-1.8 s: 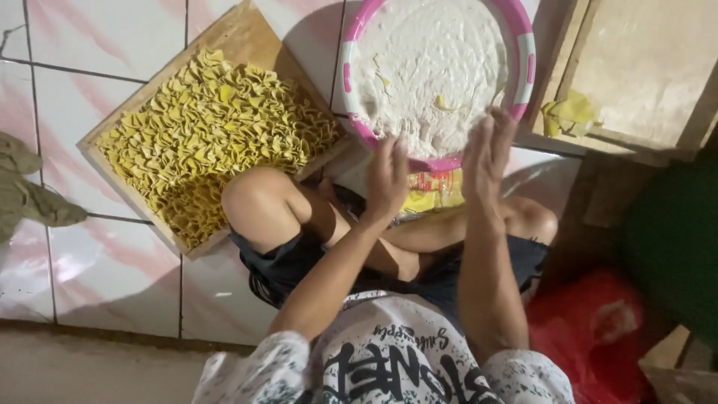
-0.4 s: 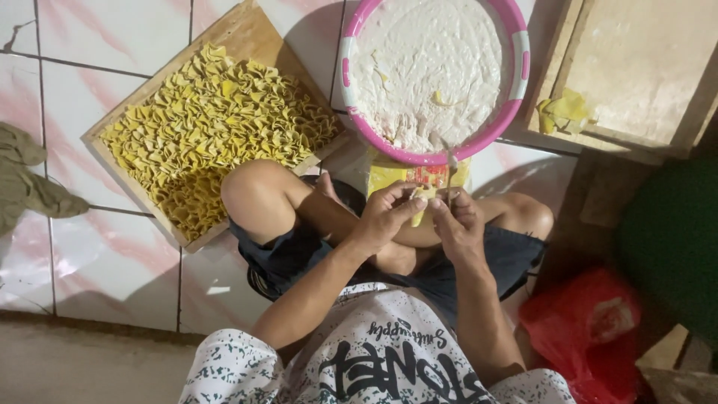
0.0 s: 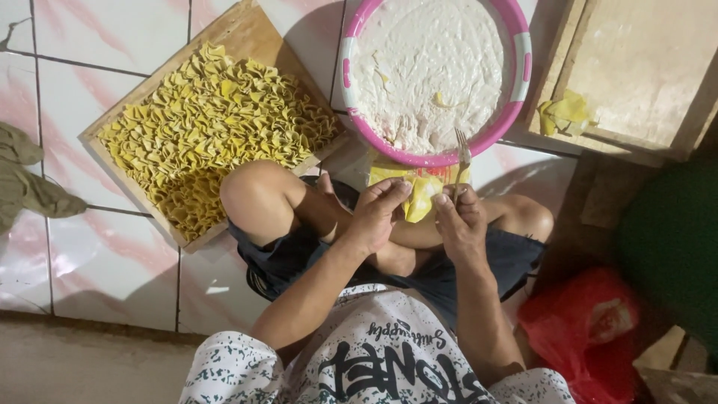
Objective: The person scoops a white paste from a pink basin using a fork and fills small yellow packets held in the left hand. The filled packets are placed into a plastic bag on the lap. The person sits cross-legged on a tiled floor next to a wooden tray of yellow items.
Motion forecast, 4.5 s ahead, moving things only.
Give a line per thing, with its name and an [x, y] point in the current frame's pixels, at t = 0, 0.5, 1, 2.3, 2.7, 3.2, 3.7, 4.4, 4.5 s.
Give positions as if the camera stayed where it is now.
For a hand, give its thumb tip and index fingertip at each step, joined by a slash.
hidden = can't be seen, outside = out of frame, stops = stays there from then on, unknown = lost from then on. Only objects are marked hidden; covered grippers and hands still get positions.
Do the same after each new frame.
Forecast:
metal fork: [460, 166] [452, 166] [427, 163] [430, 178] [446, 180] [478, 174] [475, 177] [482, 173] [482, 177]
yellow wonton wrapper: [421, 199] [412, 198] [368, 165] [391, 145] [391, 154] [393, 153] [404, 157] [428, 176] [432, 181]
left hand: [413, 185]/[413, 187] [411, 204]/[408, 179] [372, 167]/[368, 160] [373, 134]/[377, 139] [376, 133]/[380, 149] [373, 129]/[380, 143] [386, 135]/[389, 149] [418, 199]/[413, 169] [423, 194]/[418, 171]
right hand: [440, 194]/[440, 194] [439, 189]/[436, 185] [456, 177]/[436, 169] [447, 205]/[441, 196] [480, 201]/[466, 189] [491, 190]/[483, 179] [441, 190]/[449, 175] [445, 185]/[455, 171] [446, 186]/[458, 172]

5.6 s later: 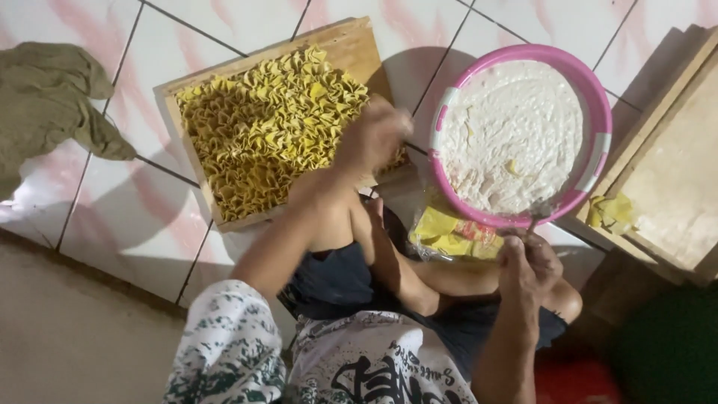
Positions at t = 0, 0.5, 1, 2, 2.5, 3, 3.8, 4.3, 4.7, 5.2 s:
metal fork: [532, 227] [542, 225] [558, 218] [513, 194] [487, 191] [487, 192] [484, 223] [508, 221] [470, 217] [476, 202]
yellow wonton wrapper: hidden hidden hidden [432, 211] [420, 188] [426, 177] [458, 172] [450, 173] [455, 174] [436, 165]
left hand: [410, 131]/[410, 130] [342, 66]/[346, 70] [426, 188]/[434, 182] [433, 218]/[429, 213] [427, 184]/[417, 170] [423, 160]/[422, 162] [441, 157]/[446, 157] [433, 155]/[442, 158] [441, 151]/[445, 148] [424, 145]/[427, 151]
right hand: [511, 233]/[512, 233] [527, 237]/[522, 234] [541, 233]/[537, 224] [526, 209]/[515, 202] [510, 204]/[495, 198] [514, 202]/[503, 196] [503, 245]/[493, 232] [519, 240]/[511, 228] [490, 243]/[486, 231] [496, 216]/[483, 211]

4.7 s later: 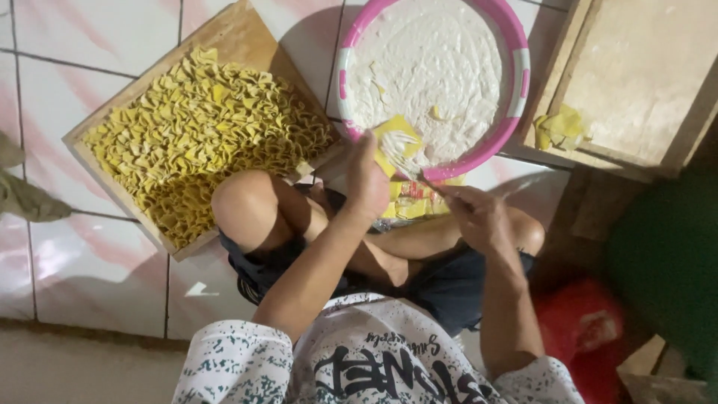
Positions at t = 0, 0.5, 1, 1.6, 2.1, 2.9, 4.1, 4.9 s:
metal fork: [426, 183] [435, 164] [436, 167] [453, 181] [470, 180] [487, 184] [501, 150] [513, 152]
yellow wonton wrapper: [395, 145] [376, 140] [390, 138] [386, 137] [386, 138] [443, 186] hidden hidden
left hand: [371, 125]/[379, 120] [356, 123]/[363, 128] [371, 122]/[377, 120] [363, 121]/[374, 116] [361, 121]/[374, 122] [426, 193]/[436, 182] [240, 50]/[243, 54] [398, 170]/[401, 161]
right hand: [453, 204]/[447, 193] [459, 173]/[446, 171] [463, 188]/[455, 176] [474, 195]/[463, 181] [484, 194]/[482, 186] [457, 184]/[467, 199] [498, 168]/[496, 163] [509, 172]/[508, 161]

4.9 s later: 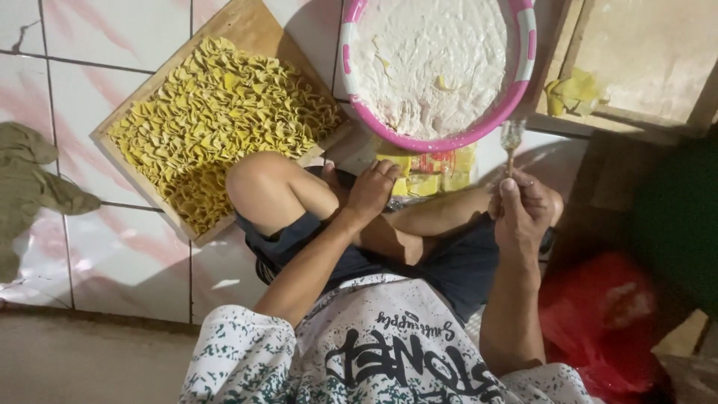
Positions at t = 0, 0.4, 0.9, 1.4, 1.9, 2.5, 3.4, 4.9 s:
metal fork: [509, 160] [489, 141] [456, 160] [454, 166] [437, 168] [424, 185] [453, 180] [429, 175]
yellow wonton wrapper: [393, 167] [388, 179] [380, 196] [364, 171] [399, 149] [406, 153] [411, 182] [411, 194]
left hand: [396, 181]/[399, 171] [376, 178]/[381, 173] [371, 190]/[373, 192] [349, 151]/[359, 155] [369, 140]/[380, 138] [380, 141]/[389, 137] [407, 165]/[406, 185] [416, 209]/[424, 179]
right hand: [506, 181]/[505, 170] [503, 164]/[494, 144] [481, 175]/[466, 169] [474, 175]/[465, 167] [455, 195]/[451, 186] [445, 205]/[439, 193] [487, 189]/[476, 176] [418, 195]/[438, 193]

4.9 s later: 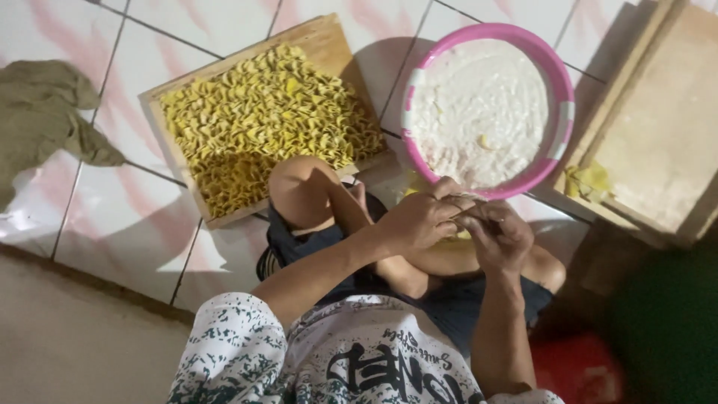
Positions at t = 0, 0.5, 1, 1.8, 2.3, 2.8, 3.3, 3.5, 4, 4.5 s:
metal fork: [476, 202] [504, 194] [533, 194] [536, 203] [471, 191] [467, 191] [468, 190] [460, 192] [476, 202] [477, 185]
yellow wonton wrapper: [460, 213] [329, 55] [317, 50] [299, 43] stops
yellow wonton wrapper: hidden hidden hidden [424, 190] [412, 215] [413, 176] [429, 166] [440, 158] [438, 165] [413, 154]
left hand: [458, 229]/[474, 203] [322, 50]/[330, 44] [330, 45]/[328, 36] [421, 197]/[423, 191] [412, 205]/[411, 206] [409, 156]/[403, 170] [416, 148]/[420, 150] [416, 142]/[421, 139] [426, 146]/[425, 144] [406, 130]/[411, 136]
right hand: [460, 218]/[480, 220] [505, 211]/[501, 203] [533, 209]/[530, 206] [531, 223]/[535, 211] [486, 202]/[469, 196] [484, 210]/[473, 205] [478, 216]/[480, 204] [460, 214]/[464, 208] [502, 217]/[493, 209] [499, 211]/[487, 198]

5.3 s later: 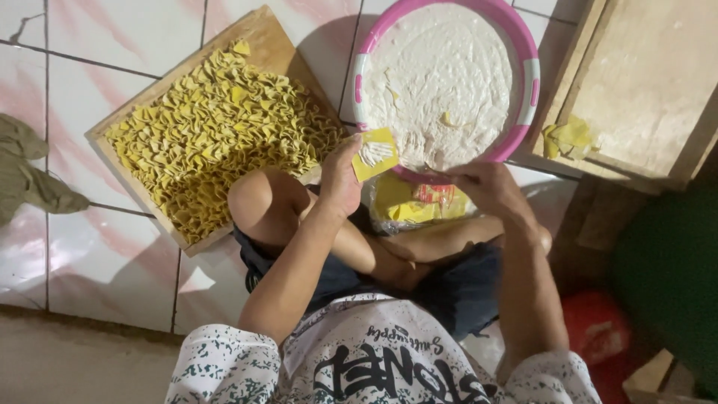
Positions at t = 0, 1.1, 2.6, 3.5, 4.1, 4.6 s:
metal fork: [440, 172] [447, 186] [452, 185] [509, 162] [549, 156] [522, 173]
yellow wonton wrapper: [375, 154] [416, 173] [426, 193] hidden hidden hidden
left hand: [362, 133]/[370, 136] [422, 153]/[408, 152] [421, 199]/[424, 187] [262, 56]/[263, 48] [417, 195]/[417, 186] [405, 183]/[408, 176]
right hand: [455, 184]/[444, 175] [481, 195]/[469, 191] [437, 193]/[434, 188] [485, 176]/[479, 178] [537, 176]/[530, 165] [515, 194]/[521, 172]

